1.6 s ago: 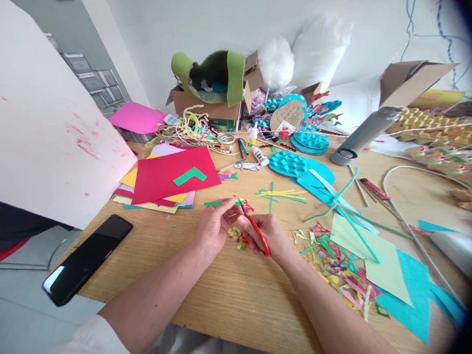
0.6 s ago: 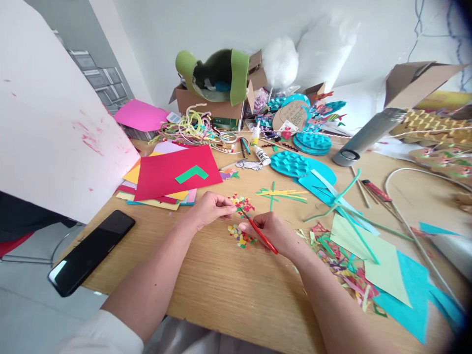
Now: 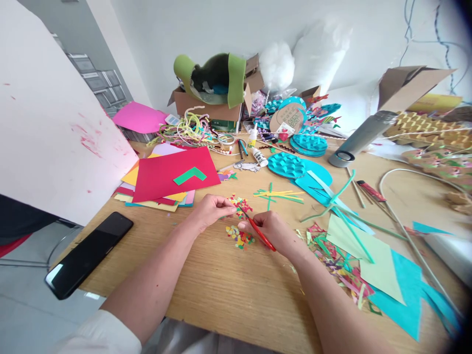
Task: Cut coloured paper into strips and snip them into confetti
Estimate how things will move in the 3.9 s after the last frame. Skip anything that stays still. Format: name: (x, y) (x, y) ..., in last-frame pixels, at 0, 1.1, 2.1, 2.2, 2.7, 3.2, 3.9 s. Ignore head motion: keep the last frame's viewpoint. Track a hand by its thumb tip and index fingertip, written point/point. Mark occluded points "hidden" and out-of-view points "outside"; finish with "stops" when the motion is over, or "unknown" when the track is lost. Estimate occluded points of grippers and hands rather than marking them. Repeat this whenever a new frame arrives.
green paper strip: (239, 209) (229, 217) stops
right hand: (238, 225)/(260, 237) (234, 220)/(246, 238) (233, 221)/(247, 238) (232, 221)/(246, 238) (232, 220)/(245, 239) (232, 220)/(245, 239) (236, 216)/(250, 237)

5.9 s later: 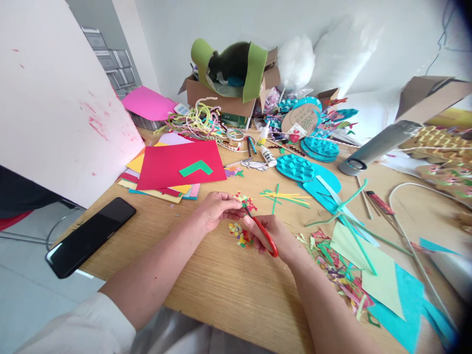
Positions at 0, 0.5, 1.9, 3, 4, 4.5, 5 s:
green paper strip: (243, 206) (243, 207) (236, 207) (237, 216) (237, 216) (238, 206) (243, 203)

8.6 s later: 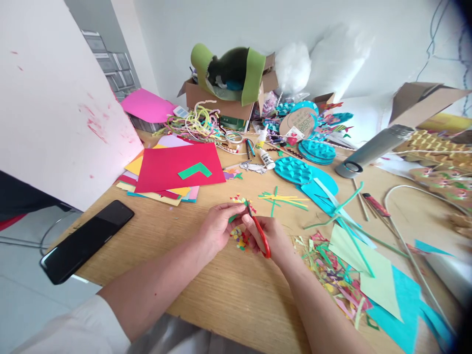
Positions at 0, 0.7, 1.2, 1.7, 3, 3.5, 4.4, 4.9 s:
green paper strip: (235, 217) (237, 216) (237, 215) (242, 205) (240, 210) (241, 210) (242, 206) (239, 210)
right hand: (239, 217)/(247, 239) (239, 216)/(249, 239) (240, 215)/(249, 238) (240, 219)/(249, 242) (238, 228)/(251, 244) (239, 226)/(253, 244) (241, 221)/(253, 240) (240, 217)/(245, 238)

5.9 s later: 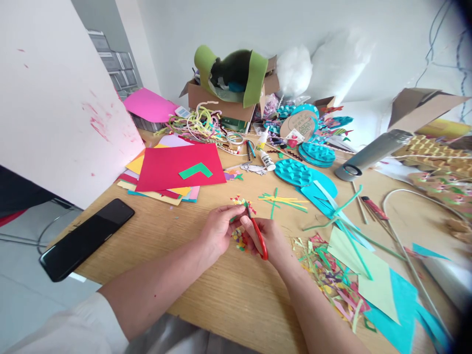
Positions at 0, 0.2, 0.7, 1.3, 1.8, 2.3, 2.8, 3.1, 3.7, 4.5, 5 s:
right hand: (240, 216)/(247, 240) (239, 216)/(247, 240) (240, 217)/(250, 239) (242, 221)/(251, 243) (240, 225)/(252, 245) (239, 227)/(252, 244) (240, 225)/(254, 245) (241, 225)/(256, 244) (239, 219)/(248, 239) (238, 219)/(248, 239) (241, 215)/(252, 237)

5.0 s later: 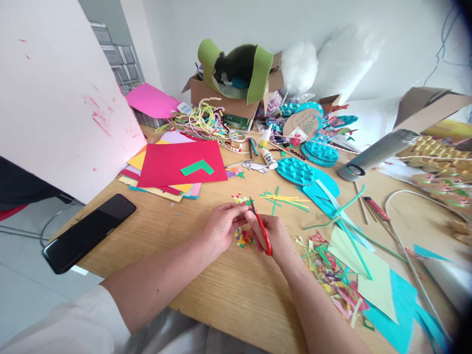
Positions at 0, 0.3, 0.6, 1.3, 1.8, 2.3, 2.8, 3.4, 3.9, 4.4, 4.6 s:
right hand: (243, 213)/(252, 235) (244, 213)/(253, 236) (245, 215)/(252, 236) (240, 224)/(253, 241) (241, 225)/(255, 243) (241, 225)/(255, 244) (242, 222)/(256, 242) (245, 215)/(255, 239) (241, 215)/(249, 237) stops

